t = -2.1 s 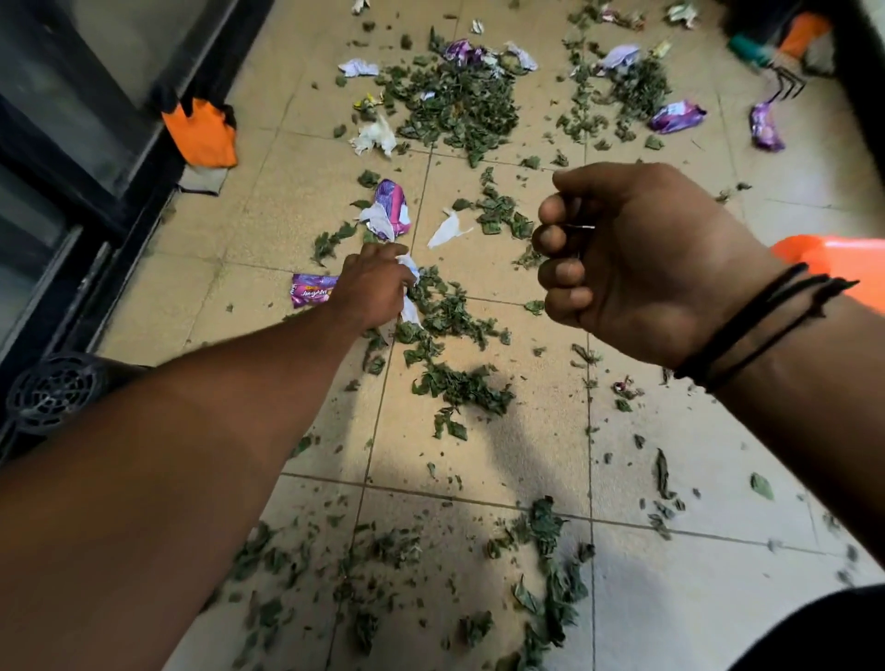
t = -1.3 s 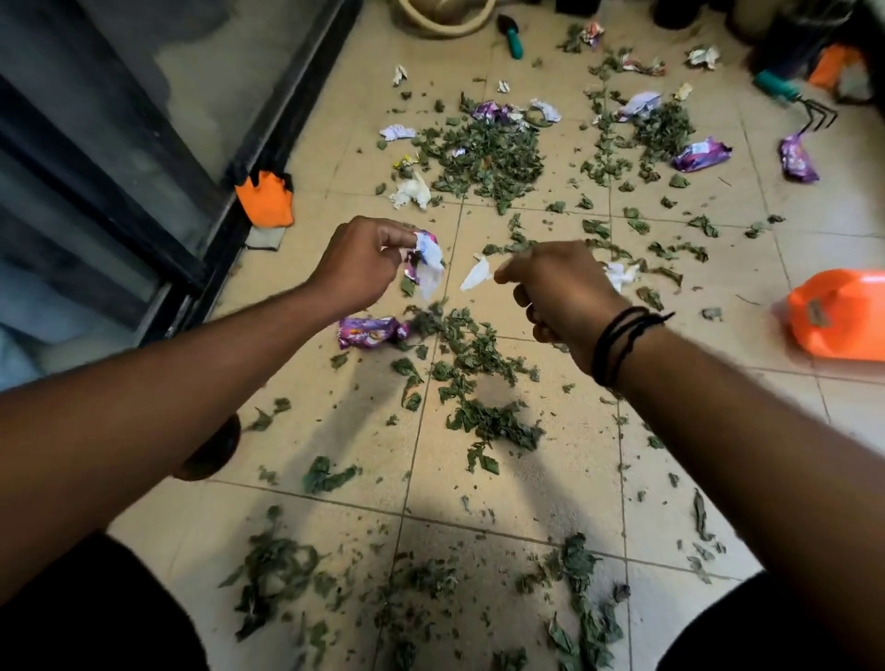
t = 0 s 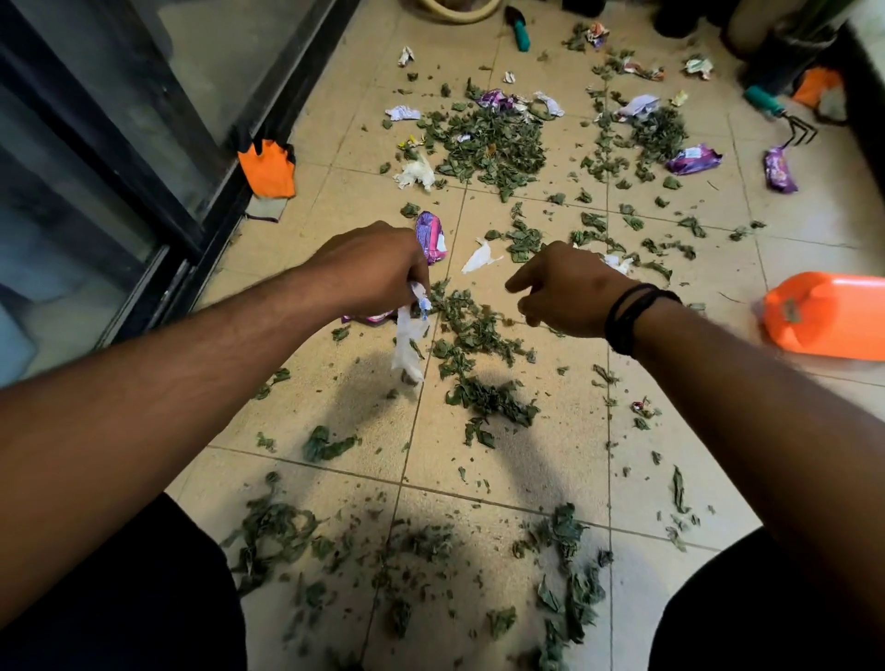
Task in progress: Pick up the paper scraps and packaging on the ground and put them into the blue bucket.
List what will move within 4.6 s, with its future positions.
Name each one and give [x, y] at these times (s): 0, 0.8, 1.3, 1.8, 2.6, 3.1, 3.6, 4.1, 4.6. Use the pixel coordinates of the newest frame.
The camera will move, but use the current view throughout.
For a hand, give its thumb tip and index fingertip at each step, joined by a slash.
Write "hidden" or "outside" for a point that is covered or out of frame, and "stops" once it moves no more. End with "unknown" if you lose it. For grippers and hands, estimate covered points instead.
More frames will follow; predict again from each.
white paper scrap with blue print: [411, 329] [501, 227] [547, 269] [562, 278] [630, 253] [659, 253] [600, 348] [613, 393] hidden
purple snack wrapper: [368, 318] [368, 318] [368, 318] [391, 272] [442, 256] [479, 238] [499, 243] [488, 325] hidden
small white paper scrap: [478, 257] [478, 257] [478, 257] [478, 257] [478, 257] [487, 253] [491, 281] [495, 312] hidden
left hand: [412, 294]/[428, 293] [481, 218]/[490, 205] [391, 310]/[398, 307] [366, 289]/[369, 278] [448, 226]/[446, 245] [479, 263]/[462, 245] [490, 261]/[476, 252] [493, 316]/[501, 313] unknown
right hand: [523, 299]/[512, 281] [511, 238]/[460, 278] [533, 228]/[544, 244] [536, 223]/[553, 243] [633, 194]/[651, 222] [624, 219]/[624, 223] [583, 303]/[576, 304] [616, 357]/[595, 373] unknown

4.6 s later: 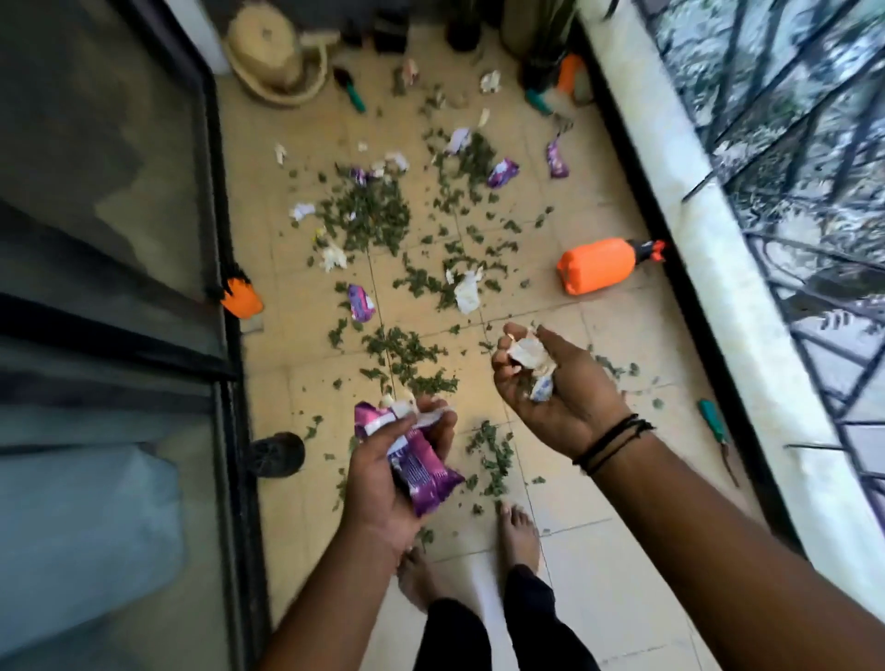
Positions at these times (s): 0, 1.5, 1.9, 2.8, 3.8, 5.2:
white paper scrap with blue print: [534, 367] hidden outside hidden hidden hidden
purple snack wrapper: [411, 461] hidden outside outside hidden hidden
small white paper scrap: [419, 414] hidden outside hidden hidden hidden

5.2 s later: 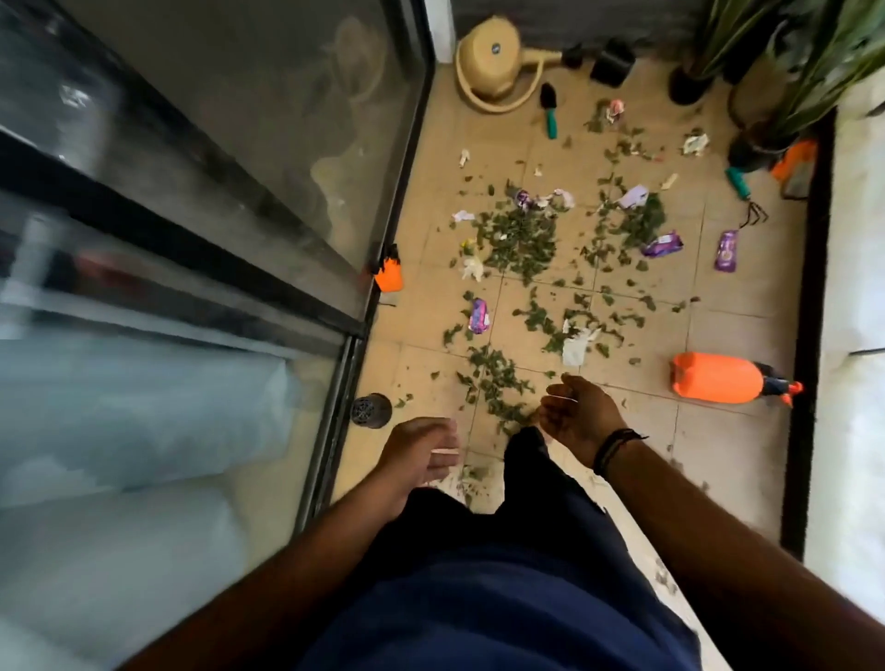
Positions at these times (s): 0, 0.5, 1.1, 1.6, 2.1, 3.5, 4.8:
purple and pink wrapper: [478, 315] [478, 315] [480, 314] [513, 308] [593, 352] [544, 331] [601, 343]
flat white tissue: [575, 350] [575, 350] [575, 350] [575, 350] [575, 350] [522, 344] [527, 356]
crumpled bluish-white paper: [567, 328] [567, 328] [567, 328] [567, 328] [567, 328] [567, 328] [592, 344]
left hand: [446, 425]/[456, 428] [480, 358]/[482, 362] [475, 322]/[468, 324] [499, 329]/[500, 327] [559, 356]/[561, 356] [521, 331]/[527, 337] [526, 351]/[533, 345]
right hand: [563, 383]/[559, 394] [520, 337]/[514, 340] [484, 328]/[484, 327] [499, 308]/[501, 318] [585, 356]/[585, 360] [538, 335]/[546, 337] [599, 346]/[606, 349]

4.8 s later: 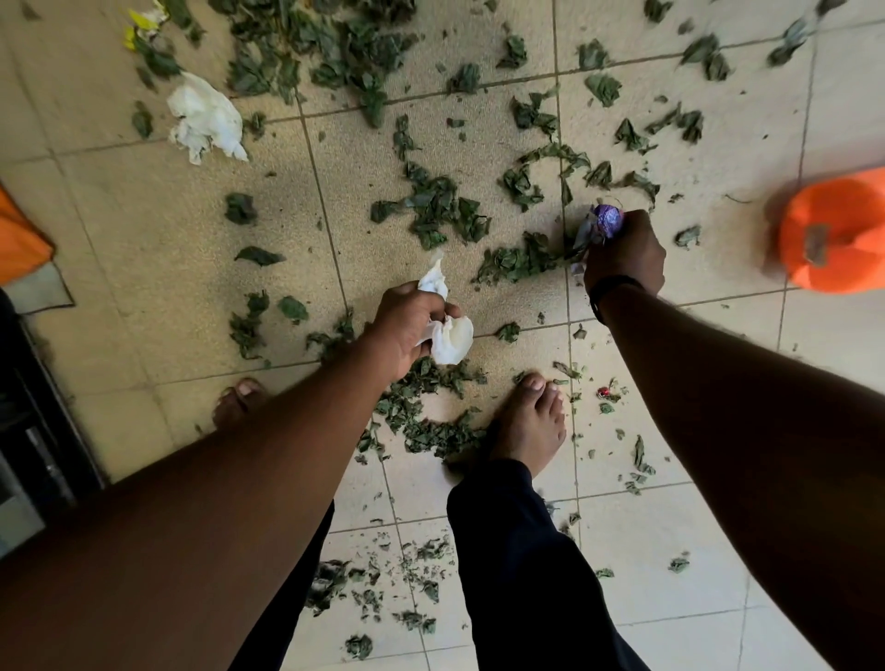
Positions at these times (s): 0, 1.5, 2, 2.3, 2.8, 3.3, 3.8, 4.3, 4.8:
purple and pink wrapper: [607, 221] [583, 248] [339, 172] [365, 186] hidden hidden hidden hidden hidden
flat white tissue: [445, 321] [421, 310] [259, 225] [244, 275] outside hidden hidden hidden hidden
crumpled bluish-white paper: [586, 232] hidden [362, 194] [384, 195] [732, 428] hidden hidden hidden hidden
crumpled cream tissue: [206, 118] [206, 118] [206, 118] [226, 152] [407, 469] hidden hidden hidden hidden
left hand: [438, 318]/[450, 295] [424, 276]/[434, 279] [230, 138]/[208, 166] unknown
right hand: [603, 231]/[617, 230] [558, 253]/[547, 268] [360, 216]/[342, 201] [387, 224]/[372, 206] [748, 535]/[687, 476] unknown

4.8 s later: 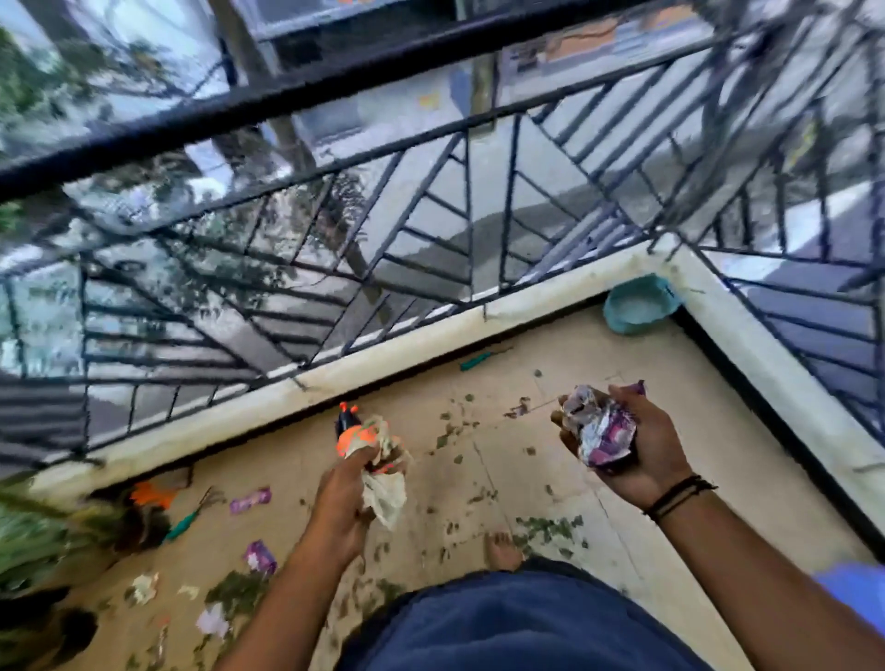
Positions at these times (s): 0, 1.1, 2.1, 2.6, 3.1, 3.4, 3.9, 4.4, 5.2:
purple and pink wrapper: [610, 433] outside outside outside outside outside outside hidden hidden
flat white tissue: [384, 495] outside outside outside outside outside outside hidden hidden
crumpled bluish-white paper: [582, 407] outside outside outside hidden hidden hidden hidden hidden
crumpled cream tissue: [379, 445] outside outside outside outside hidden hidden hidden hidden
left hand: [382, 442]/[387, 447] outside outside outside outside outside outside outside outside
right hand: [607, 398]/[573, 393] outside outside outside outside outside outside [839, 541]/[857, 551] [630, 440]/[647, 451]

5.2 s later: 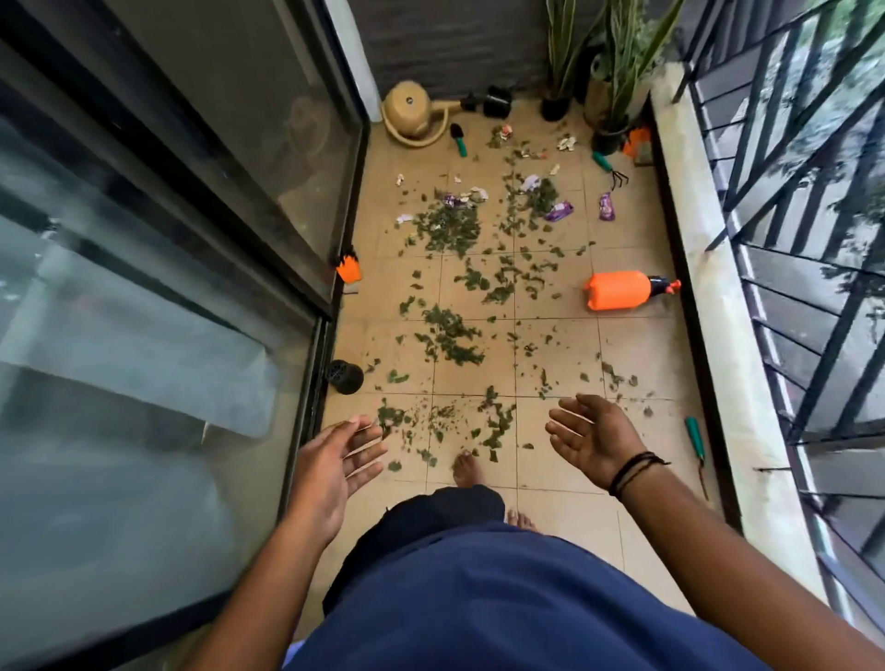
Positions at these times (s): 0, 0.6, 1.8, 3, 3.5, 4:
left hand: [354, 423]/[370, 424] [417, 321]/[427, 327] [483, 110]/[487, 118] [443, 185]/[443, 189] [425, 216]/[416, 223] [427, 222]/[411, 220]
right hand: [575, 398]/[559, 406] [655, 296]/[637, 299] [655, 136]/[639, 143] [456, 184]/[457, 186] [459, 195]/[459, 198] [419, 185]/[417, 187]

